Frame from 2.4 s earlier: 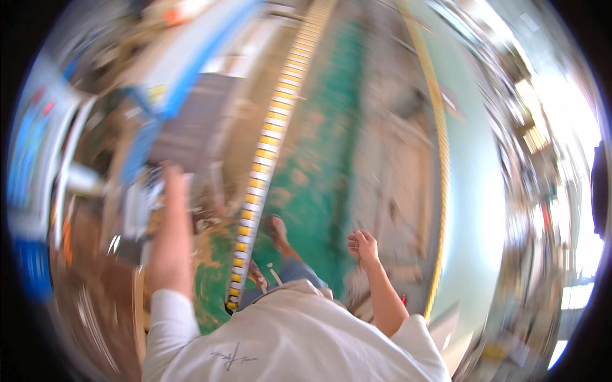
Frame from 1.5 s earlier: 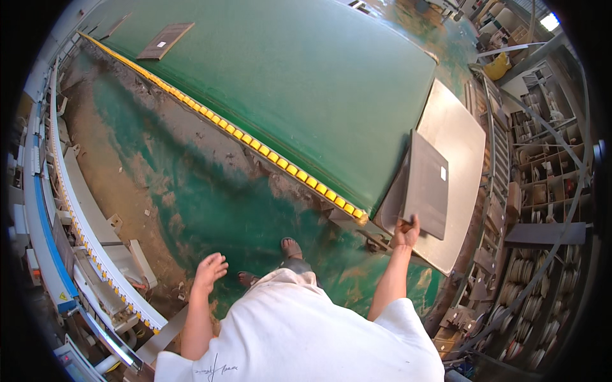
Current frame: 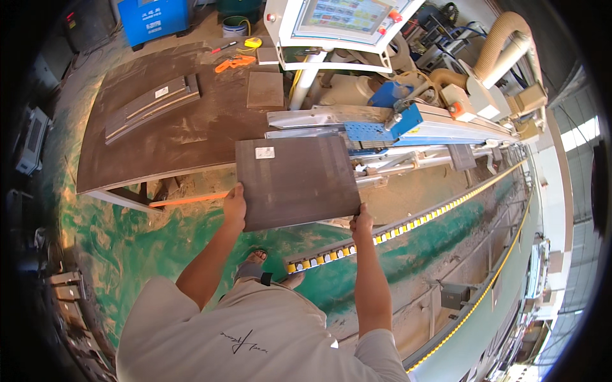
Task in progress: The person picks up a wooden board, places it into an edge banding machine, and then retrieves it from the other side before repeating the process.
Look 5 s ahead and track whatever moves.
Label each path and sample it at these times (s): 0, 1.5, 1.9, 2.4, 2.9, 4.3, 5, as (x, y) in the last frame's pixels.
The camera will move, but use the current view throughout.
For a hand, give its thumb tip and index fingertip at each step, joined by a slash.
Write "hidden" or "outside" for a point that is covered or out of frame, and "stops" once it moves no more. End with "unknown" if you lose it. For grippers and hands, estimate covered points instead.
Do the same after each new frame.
dark brown wooden board: (298, 181) (418, 173) (443, 223) stops
dark brown wooden board: outside outside outside outside outside (337, 159) (389, 161)
left hand: (239, 183)/(243, 187) (353, 156)/(351, 160) (372, 185)/(374, 190) (300, 344)/(296, 339) (313, 347)/(311, 340) (281, 163)/(278, 169) (343, 154)/(335, 162)
right hand: (365, 201)/(359, 213) (428, 279)/(422, 280) outside outside outside (373, 174)/(364, 181) (415, 188)/(409, 188)

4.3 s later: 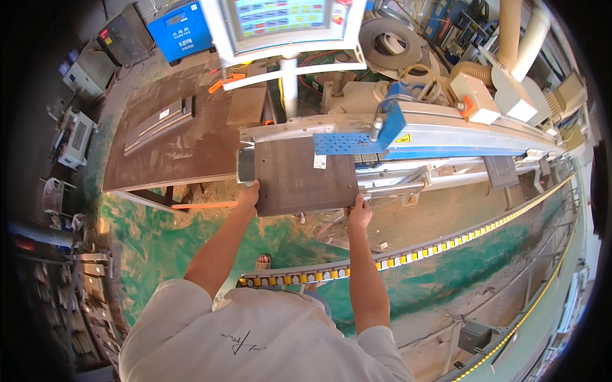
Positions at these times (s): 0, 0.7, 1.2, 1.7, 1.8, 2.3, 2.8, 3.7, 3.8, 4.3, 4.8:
dark brown wooden board: (306, 175) (375, 177) (455, 193) (455, 193) (455, 193) (455, 193) (455, 193) (455, 193) (455, 193) (455, 193) hidden
dark brown wooden board: outside outside outside outside outside outside (239, 317) (276, 178) (307, 175) (362, 181) (394, 170)
left hand: (258, 179)/(260, 184) (326, 168)/(322, 178) (340, 171)/(348, 178) (267, 358)/(265, 352) (261, 356)/(272, 351) (295, 368)/(312, 356) (244, 237)/(248, 245) (241, 184)/(246, 189) (251, 182)/(254, 187) (301, 172)/(302, 178) (336, 152)/(345, 158)
right hand: (361, 192)/(352, 200) (418, 209)/(412, 209) outside outside outside outside (288, 357)/(292, 352) (362, 204)/(354, 212) (375, 202)/(366, 210) (417, 196)/(410, 199) outside/(329, 379)

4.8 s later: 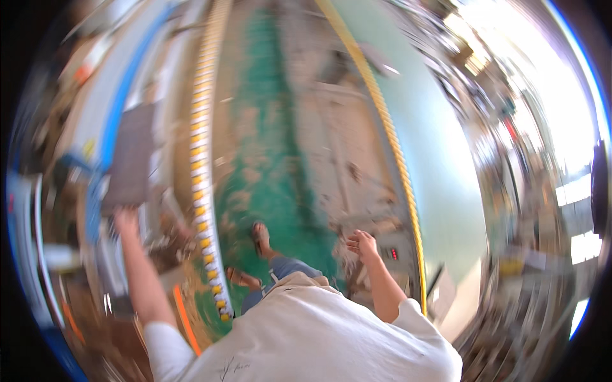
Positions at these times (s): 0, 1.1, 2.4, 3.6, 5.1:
dark brown wooden board: (132, 156) (260, 124) (260, 124) hidden hidden
dark brown wooden board: (441, 291) (468, 313) (127, 236) (205, 31) (205, 31)
dark brown wooden board: (380, 60) (380, 60) (380, 60) (380, 60) (273, 231)
left hand: (121, 207)/(128, 199) (351, 261)/(343, 253) (138, 266)/(145, 265) (155, 172)/(160, 167) (231, 253)/(237, 244)
right hand: (360, 231)/(356, 231) (441, 329)/(442, 326) (161, 192)/(173, 193) (417, 274)/(413, 275) (322, 221)/(320, 220)

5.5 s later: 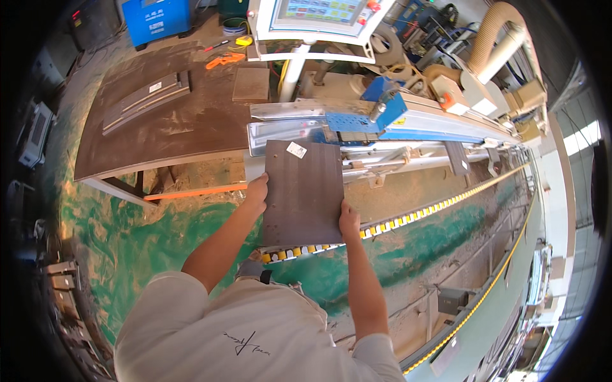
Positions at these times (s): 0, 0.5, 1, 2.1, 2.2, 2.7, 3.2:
dark brown wooden board: (302, 193) (332, 156) (381, 159) (439, 190) stops
dark brown wooden board: (446, 355) (446, 355) (446, 355) (446, 355) (446, 355) (446, 355) outside
left hand: (267, 172)/(274, 176) (281, 148)/(281, 154) (320, 146)/(315, 148) (330, 293)/(327, 291) (299, 293)/(297, 288) (281, 286)/(279, 282) (294, 362)/(293, 356)
right hand: (345, 200)/(343, 208) (351, 160)/(348, 174) (383, 157)/(377, 171) outside outside outside outside

